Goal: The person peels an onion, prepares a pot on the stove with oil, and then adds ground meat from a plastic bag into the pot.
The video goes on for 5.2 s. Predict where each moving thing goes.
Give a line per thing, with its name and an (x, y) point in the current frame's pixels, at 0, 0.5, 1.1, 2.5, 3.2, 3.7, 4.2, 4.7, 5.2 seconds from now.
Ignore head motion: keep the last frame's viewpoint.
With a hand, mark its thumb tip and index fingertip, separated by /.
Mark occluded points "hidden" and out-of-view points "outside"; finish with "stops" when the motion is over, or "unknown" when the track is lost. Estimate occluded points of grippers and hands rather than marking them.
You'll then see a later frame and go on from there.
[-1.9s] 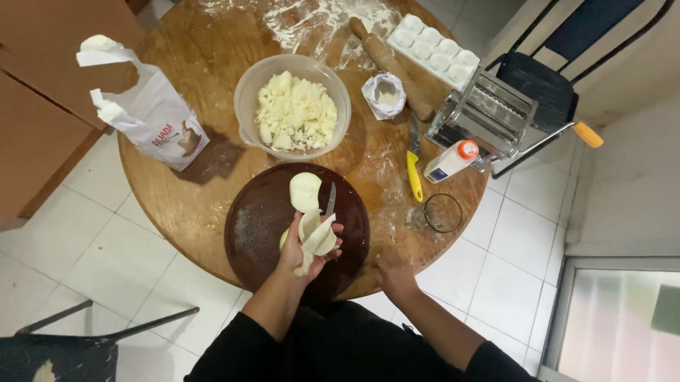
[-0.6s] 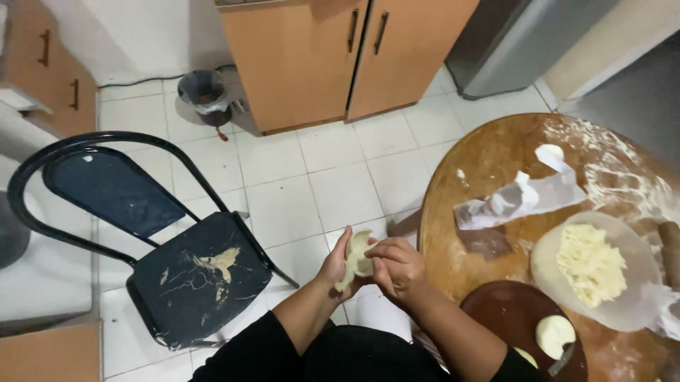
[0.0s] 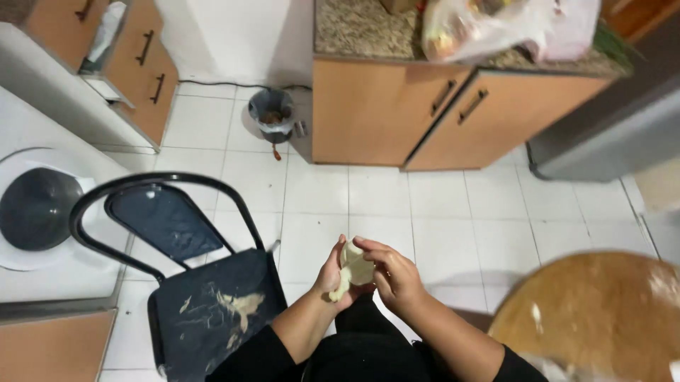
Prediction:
onion peels: (353, 268) (340, 138) (267, 69) hidden hidden hidden hidden hidden hidden
wooden cabinet door with black handle: (377, 115) (377, 115) (377, 115) (377, 115) (377, 115) (365, 119) (377, 118) (345, 142) (292, 130)
left hand: (340, 237)/(368, 248) (323, 129)/(348, 126) (251, 56)/(266, 58) (241, 114)/(251, 119) (405, 104)/(399, 113) (465, 89)/(452, 82) (469, 121)/(446, 116) (386, 163)/(379, 190) (362, 135)/(357, 139)
right hand: (375, 265)/(367, 256) (357, 125)/(344, 108) (277, 15)/(276, 10) (287, 85)/(284, 92) (419, 99)/(418, 97) (491, 102)/(489, 104) (471, 126)/(470, 131) (438, 148)/(437, 148) (379, 151)/(381, 155)

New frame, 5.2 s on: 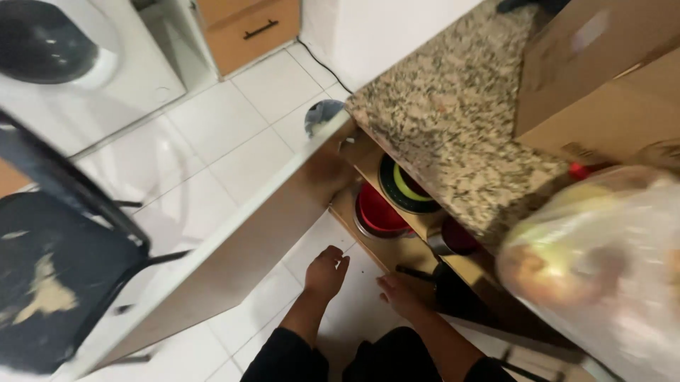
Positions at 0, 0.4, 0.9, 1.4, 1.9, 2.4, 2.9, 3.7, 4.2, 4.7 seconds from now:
wooden cabinet door with black handle: (239, 249) (239, 249) (239, 249) (239, 249) (239, 249) (239, 249) (239, 249) (239, 249) (239, 249) (278, 180)
red plastic colander: (380, 210) (380, 210) (389, 222) (398, 250) (404, 259) (419, 260) (411, 253) (411, 253) (411, 253) hidden
aluminium pot with flat handles: (364, 225) (364, 225) (364, 225) (368, 212) (379, 214) (373, 230) (366, 244) (317, 264) hidden hidden
maroon pot lid with silver underside: hidden hidden (363, 206) (375, 216) (380, 218) (370, 234) (356, 242) (336, 258) (213, 349) outside
left hand: (347, 257)/(340, 254) (353, 238)/(349, 234) (363, 244)/(364, 235) (363, 212)/(346, 197) (355, 209)/(344, 195) (348, 241)/(346, 242) (332, 247)/(330, 247) (301, 286)/(292, 266) outside outside
right hand: (376, 279)/(375, 284) (386, 224)/(379, 231) (399, 246)/(394, 249) (407, 285)/(400, 285) (410, 296)/(400, 297) (426, 290)/(413, 287) (405, 259)/(390, 258) (378, 273)/(389, 260) (309, 234)/(278, 252) (126, 222)/(117, 220)

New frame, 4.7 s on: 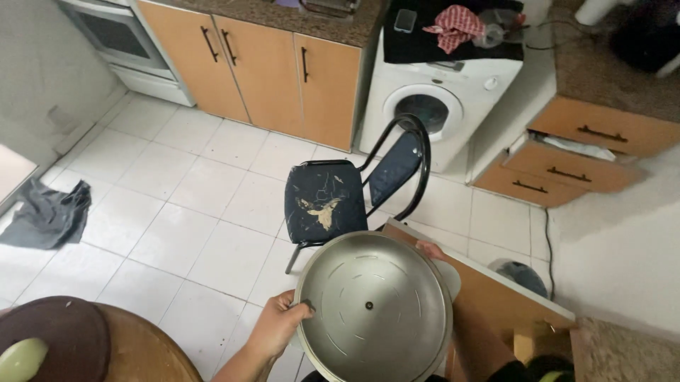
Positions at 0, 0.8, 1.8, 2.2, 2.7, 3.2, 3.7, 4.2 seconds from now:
wooden cabinet door with black handle: (483, 297) (488, 312) hidden hidden hidden hidden hidden hidden
aluminium pot with flat handles: (374, 309) (313, 211) (267, 176) (172, 124) (114, 77) (77, 3) outside outside
maroon pot lid with silver underside: (371, 306) (314, 207) (266, 172) (171, 120) (112, 74) outside outside outside
left hand: (307, 311)/(317, 305) (260, 197)/(267, 198) (209, 166)/(220, 163) (111, 118)/(124, 117) (61, 78)/(71, 82) (31, 4)/(40, 6) outside outside
right hand: (425, 251)/(417, 244) (407, 221)/(400, 222) (316, 152)/(327, 147) (219, 100)/(231, 96) (144, 46)/(157, 49) outside outside outside

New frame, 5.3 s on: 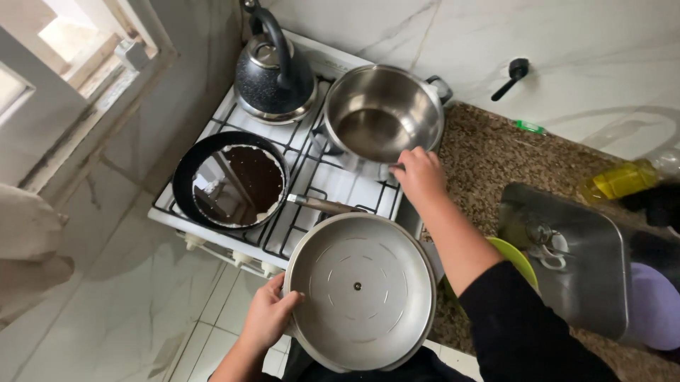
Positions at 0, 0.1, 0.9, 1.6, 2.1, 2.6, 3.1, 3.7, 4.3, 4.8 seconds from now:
aluminium pot with flat handles: (360, 293) (359, 290) (357, 293) (340, 271) (332, 251) (339, 215) (344, 208) stops
maroon pot lid with silver underside: (358, 288) (357, 286) (359, 287) (341, 266) (329, 248) (332, 213) (346, 205) stops
stainless steel pot with black handles: (384, 117) (386, 110) (391, 101) stops
black frying pan: (231, 180) (231, 180) (230, 178) (263, 132) (408, 116) (510, 158) (498, 165) (483, 160) stops
left hand: (299, 294)/(303, 278) (299, 293)/(303, 278) (298, 295)/(302, 274) (280, 273)/(286, 256) (271, 244)/(278, 232) (282, 214)/(286, 204) (317, 201)/(294, 173) (433, 242)/(434, 225) (442, 242)/(441, 229) (484, 232)/(481, 215)
right hand: (392, 170)/(402, 163) (393, 163)/(403, 157) (315, 204)/(314, 191) (371, 180)/(368, 161) (502, 202)/(506, 182) (572, 253)/(580, 237) (534, 240)/(543, 228) (517, 224)/(524, 213) (519, 140)/(530, 125) (525, 132)/(528, 134)

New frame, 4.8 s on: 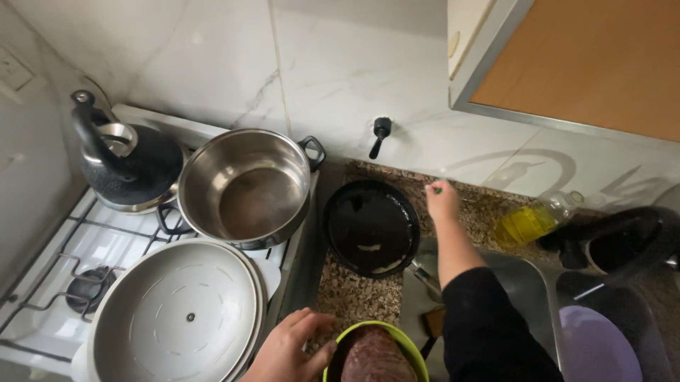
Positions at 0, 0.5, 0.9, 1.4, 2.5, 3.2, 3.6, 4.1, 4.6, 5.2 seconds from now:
aluminium pot with flat handles: (181, 322) (181, 322) (181, 322) (181, 322) (181, 322) (181, 322) (181, 332) (86, 329) (71, 291) (44, 283)
maroon pot lid with silver underside: (183, 318) (183, 318) (183, 318) (183, 318) (183, 318) (231, 309) (243, 310) (207, 303) (199, 310) (203, 324)
green lighter: (437, 190) (377, 199) outside (40, 337) (37, 323) (274, 317) (294, 309) (262, 315) (254, 327) (266, 340)
cream stove knob: outside outside outside (99, 379) stops
left hand: (331, 346)/(331, 321) outside/(256, 368) outside outside outside (100, 366)/(121, 361) (95, 361)/(105, 370) outside/(1, 360) outside outside
right hand: (427, 188)/(431, 188) (370, 205)/(376, 204) outside (45, 347)/(46, 327) (34, 328)/(48, 306) (250, 312)/(281, 300) (270, 316)/(297, 302) (241, 316)/(248, 306) (230, 328)/(240, 310) (239, 342)/(252, 319)

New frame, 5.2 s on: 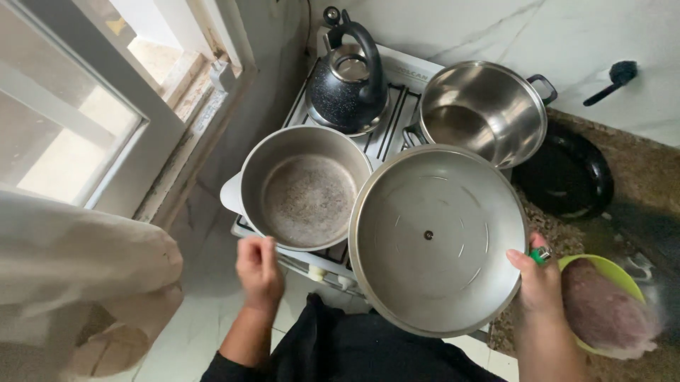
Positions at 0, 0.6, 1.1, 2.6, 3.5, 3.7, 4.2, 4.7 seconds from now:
maroon pot lid with silver underside: (436, 239) (521, 266) (535, 178) (488, 112) hidden hidden hidden hidden
green lighter: (539, 255) (572, 222) (606, 189) (500, 312) (521, 323) (521, 323) (521, 323) hidden
left hand: (270, 240)/(270, 248) (426, 255)/(438, 260) (433, 243)/(436, 243) (455, 273)/(458, 258) outside outside outside outside
right hand: (513, 253)/(512, 237) (622, 270)/(595, 236) (584, 173)/(582, 158) (507, 316)/(514, 298) outside outside outside outside

